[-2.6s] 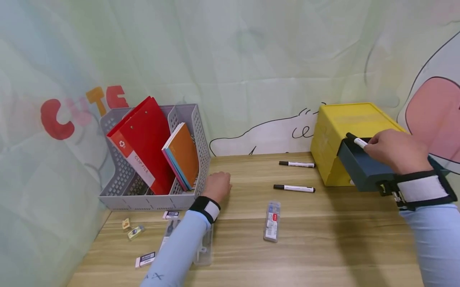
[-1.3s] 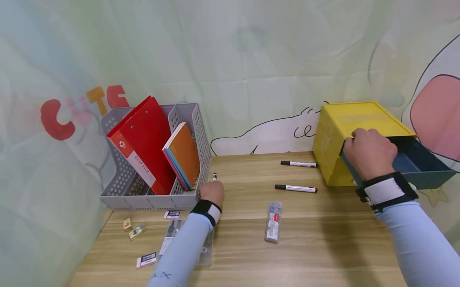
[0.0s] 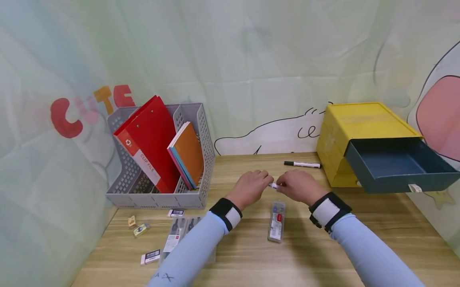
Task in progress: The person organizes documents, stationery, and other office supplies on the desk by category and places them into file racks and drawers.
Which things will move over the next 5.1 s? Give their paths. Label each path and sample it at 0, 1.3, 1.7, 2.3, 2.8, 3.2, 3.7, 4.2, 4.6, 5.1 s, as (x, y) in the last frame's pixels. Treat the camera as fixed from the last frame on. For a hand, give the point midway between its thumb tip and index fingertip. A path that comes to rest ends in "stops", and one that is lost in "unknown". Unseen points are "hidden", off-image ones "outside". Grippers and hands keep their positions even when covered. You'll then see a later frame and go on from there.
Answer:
white marker with black cap: (274, 186) hidden hidden hidden (367, 165) stops
white marker with black cap: (299, 189) (299, 189) (299, 189) (299, 189) (299, 189) (299, 189) (298, 193) (297, 158) (323, 142) (371, 142)
left hand: (258, 183) (231, 182) (231, 183) (232, 183) (234, 183) (234, 184) stops

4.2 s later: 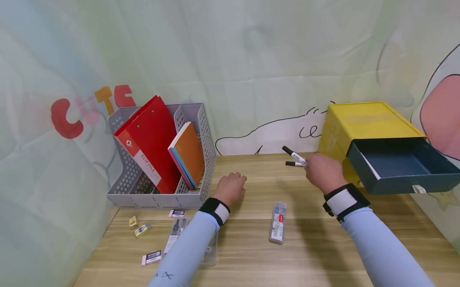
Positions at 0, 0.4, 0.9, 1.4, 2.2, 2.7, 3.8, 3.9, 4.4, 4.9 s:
white marker with black cap: (299, 159) (325, 142) (374, 142) (385, 156) (379, 161) (375, 164) stops
white marker with black cap: (299, 164) (299, 164) (299, 164) (299, 164) (299, 164) (299, 164) (301, 168) (301, 173) (301, 172) (306, 149)
right hand: (301, 170) (324, 154) (373, 158) (384, 168) (349, 155) (307, 169) (300, 174) (300, 177) (300, 180) (305, 160)

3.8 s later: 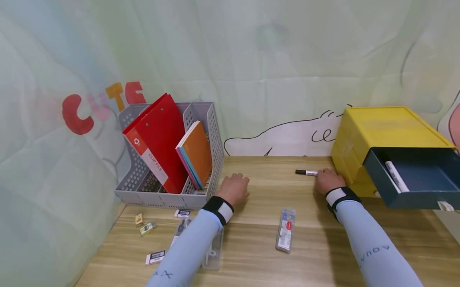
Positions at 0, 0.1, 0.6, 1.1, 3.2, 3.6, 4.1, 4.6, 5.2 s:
white marker with black cap: (312, 173) (312, 179) (312, 178) (320, 154) (444, 173) hidden hidden hidden hidden
dark blue drawer: (421, 178) (421, 178) (421, 178) (421, 178) (425, 176) (411, 159) (408, 157) stops
yellow drawer: hidden hidden hidden hidden hidden (389, 178) (389, 178) (394, 176) (404, 188)
right hand: (311, 179) (311, 182) (310, 186) (318, 166) (425, 201) (402, 176) (389, 179) (382, 186) (402, 209)

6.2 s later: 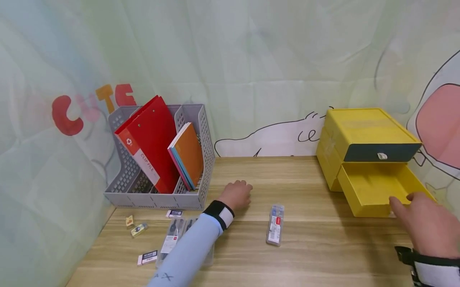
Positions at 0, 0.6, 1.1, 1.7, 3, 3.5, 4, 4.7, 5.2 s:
small clear case with red label: (275, 225) (275, 225) (280, 222) (285, 206) (358, 186) stops
clear plastic compass case: (209, 254) (209, 254) (209, 254) (209, 254) (209, 254) (209, 254) (209, 254) (215, 247) (233, 225)
left hand: (241, 194) (270, 210) (259, 212) (264, 201) (236, 192) (219, 195) (206, 212) (213, 216) (233, 200)
right hand: (390, 202) (300, 195) (280, 213) (284, 213) (354, 197) (354, 195) (350, 186) (313, 181) (293, 201)

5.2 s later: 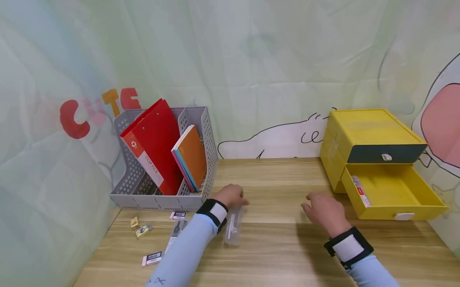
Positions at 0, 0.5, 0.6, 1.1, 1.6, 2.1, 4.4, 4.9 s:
clear plastic compass case: (233, 225) (270, 205) (271, 205) (289, 190) (353, 176) (373, 182) hidden (375, 188)
left hand: (236, 202) (254, 185) (255, 184) (253, 181) (236, 187) (236, 190) (200, 208) unknown
right hand: (296, 202) (273, 204) (270, 204) (287, 196) (347, 187) (371, 194) (338, 186) (326, 185)

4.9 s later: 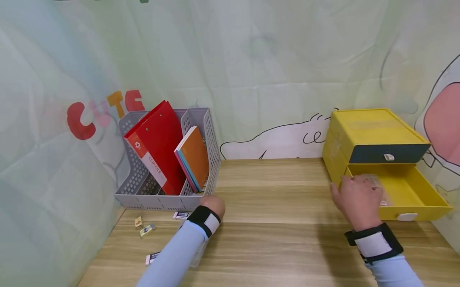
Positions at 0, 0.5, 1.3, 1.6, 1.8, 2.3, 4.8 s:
clear compass case with white label: hidden hidden (269, 207) (274, 199) (277, 197) (330, 180) (399, 191)
right hand: (327, 185) (316, 188) (278, 199) (274, 203) (278, 202) (327, 190) (343, 177)

